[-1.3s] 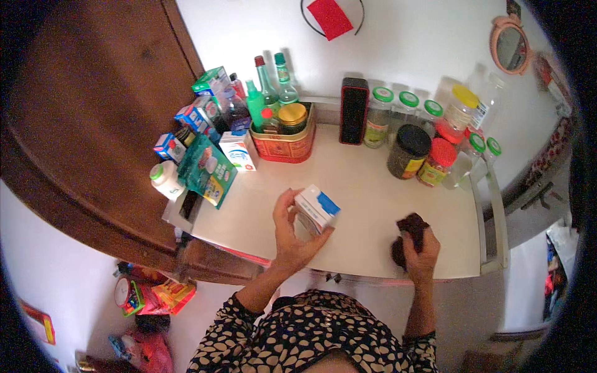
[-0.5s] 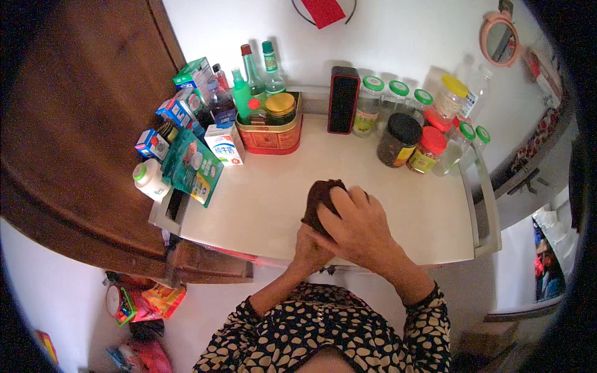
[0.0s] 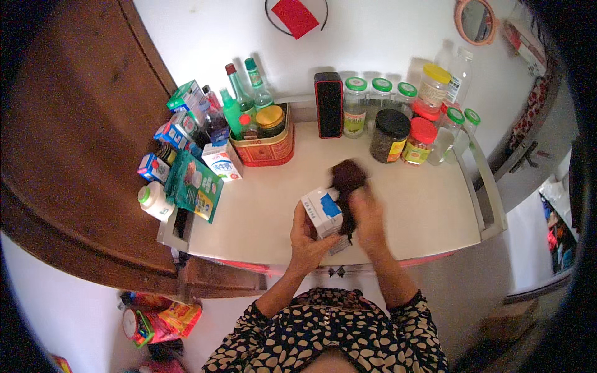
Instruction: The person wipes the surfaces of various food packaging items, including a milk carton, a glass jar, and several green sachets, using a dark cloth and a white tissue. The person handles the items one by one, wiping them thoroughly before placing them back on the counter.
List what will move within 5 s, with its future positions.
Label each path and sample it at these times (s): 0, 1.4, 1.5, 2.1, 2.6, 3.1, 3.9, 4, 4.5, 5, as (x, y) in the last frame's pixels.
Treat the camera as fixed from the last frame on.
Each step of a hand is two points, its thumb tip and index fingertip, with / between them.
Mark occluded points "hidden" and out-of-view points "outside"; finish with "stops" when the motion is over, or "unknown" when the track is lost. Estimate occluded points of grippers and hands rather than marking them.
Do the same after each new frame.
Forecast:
white and blue milk carton: (323, 214) (308, 211) (299, 213) (289, 210) (272, 215) (291, 250) (262, 270) (254, 268) (251, 255) (268, 262)
dark brown cloth: (347, 189) (334, 220) (331, 229) (348, 222) (304, 243) (308, 245) (282, 270) (295, 276) (297, 261) (319, 273)
left hand: (338, 231)/(311, 197) (302, 208)/(305, 197) (293, 208)/(297, 197) (263, 207)/(281, 195) (251, 217)/(270, 201) (265, 251)/(281, 225) (249, 286)/(256, 243) (227, 287)/(247, 246) (235, 267)/(249, 233) (261, 270)/(268, 238)
right hand: (350, 193)/(348, 187) (325, 230)/(334, 210) (325, 240)/(335, 222) (348, 226)/(349, 211) (314, 260)/(302, 245) (311, 248)/(300, 230) (297, 283)/(279, 278) (309, 288)/(293, 283) (296, 277)/(295, 258) (329, 277)/(319, 270)

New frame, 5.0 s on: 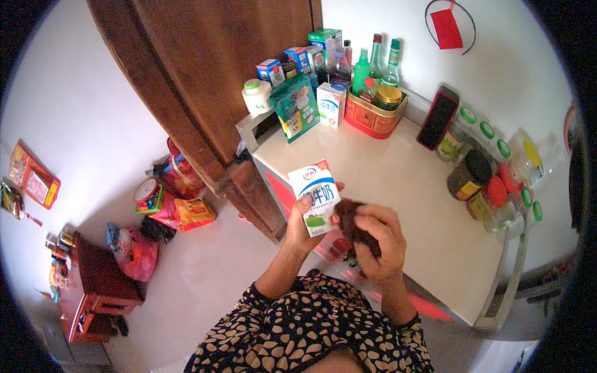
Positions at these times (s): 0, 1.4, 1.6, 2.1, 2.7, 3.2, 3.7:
white and blue milk carton: (316, 197) (330, 215) (319, 221) (328, 213) (325, 180) (341, 194) (356, 158)
dark brown cloth: (355, 227) (355, 202) (339, 201) (350, 201) (348, 201) (372, 194) (383, 215)
left hand: (309, 197)/(329, 180) (337, 232)/(332, 198) (333, 227)/(328, 195) (335, 226)/(332, 194) (331, 197)/(322, 171) (320, 173)/(348, 166) (333, 137)/(356, 135)
right hand: (358, 238)/(358, 222) (357, 215)/(355, 198) (342, 226)/(337, 208) (353, 221)/(353, 199) (339, 225)/(340, 207) (373, 207)/(375, 185) (383, 211)/(394, 196)

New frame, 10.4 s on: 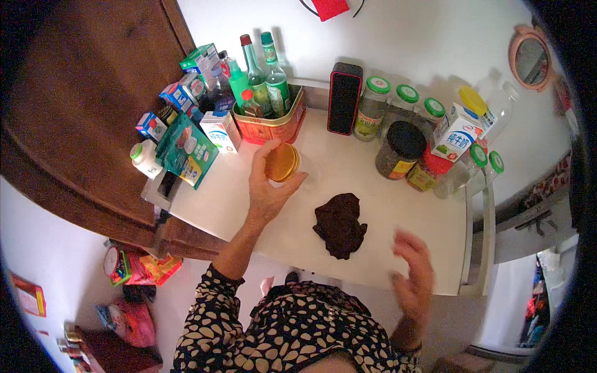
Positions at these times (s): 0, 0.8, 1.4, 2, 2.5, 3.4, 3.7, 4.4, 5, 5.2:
dark brown cloth: (340, 225) (303, 190) (299, 176) (258, 241) (197, 334) (134, 372) (120, 369) (103, 371) outside outside
clear jar with gold lid: (283, 164) (286, 208) (257, 217) (222, 266) (204, 316) (137, 369) outside outside hidden outside
left hand: (303, 177)/(278, 144) (309, 234)/(271, 180) (270, 244)/(240, 186) (256, 272)/(199, 253) (237, 325)/(182, 306) (147, 357)/(121, 354) (137, 370)/outside outside unknown
right hand: (383, 275)/(387, 250) (309, 176)/(299, 166) (309, 189)/(294, 177) (253, 253)/(251, 223) (181, 328)/(172, 319) (132, 369)/(126, 367) (108, 361)/(114, 368) (106, 369)/(97, 368) outside outside

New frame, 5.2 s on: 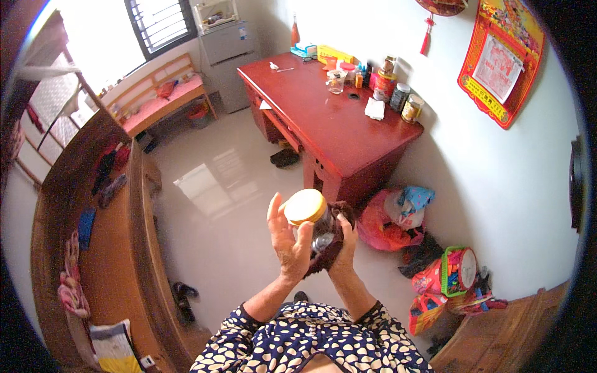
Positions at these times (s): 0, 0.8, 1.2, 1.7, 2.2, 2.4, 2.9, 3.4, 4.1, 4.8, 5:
dark brown cloth: (334, 238) (328, 139) (342, 128) (343, 121) (331, 110) (331, 110) (331, 110) (331, 110) (331, 110) hidden hidden
clear jar with gold lid: (312, 219) (314, 116) (332, 97) (335, 84) (341, 81) (346, 85) (367, 83) (389, 118) (423, 236) (458, 305) (451, 332)
white tissue: (375, 109) (375, 109) (375, 109) (375, 109) (375, 109) (376, 108) (373, 67) (407, 133) (421, 244) (426, 345) (450, 350)
left hand: (310, 222)/(277, 196) (328, 125)/(306, 100) (342, 103)/(329, 84) (340, 93)/(342, 77) (346, 86)/(345, 77) (351, 89)/(350, 80) (368, 91)/(372, 80) (382, 128)/(398, 113) (417, 239)/(439, 241) (437, 308)/(476, 305) (423, 339)/(485, 323)
right hand: (342, 216)/(336, 209) (331, 120)/(318, 121) (351, 118)/(340, 116) (331, 107)/(331, 105) (337, 112)/(345, 107) (358, 111)/(368, 104) (372, 79)/(376, 76) (416, 142)/(420, 133) (397, 246)/(425, 250) (418, 341)/(426, 349) (434, 350)/(457, 358)

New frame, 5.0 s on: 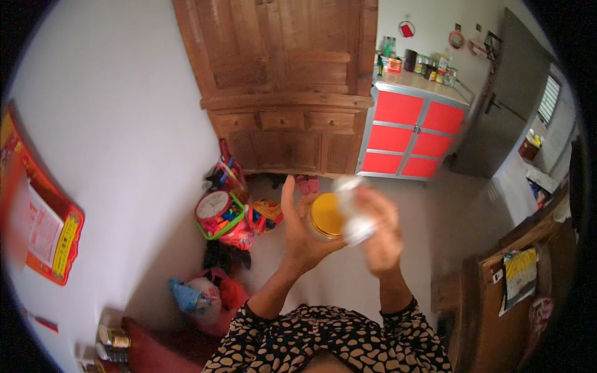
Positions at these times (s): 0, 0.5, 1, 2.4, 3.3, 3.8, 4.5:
clear jar with gold lid: (327, 217) (361, 187) (414, 141) (420, 94) (446, 104) (437, 87) (428, 61)
white tissue: (353, 211) (382, 168) (425, 152) (435, 109) (447, 113) (443, 95) (443, 87)
left hand: (350, 238)/(298, 184) (378, 214)/(351, 165) (411, 134)/(404, 123) (415, 90)/(418, 91) (450, 111)/(446, 97) (441, 91)/(431, 78) (432, 66)/(424, 56)
right hand: (365, 228)/(361, 200) (392, 180)/(374, 171) (424, 161)/(425, 149) (436, 112)/(432, 112) (446, 119)/(443, 119) (440, 98)/(436, 100) (444, 92)/(445, 89)

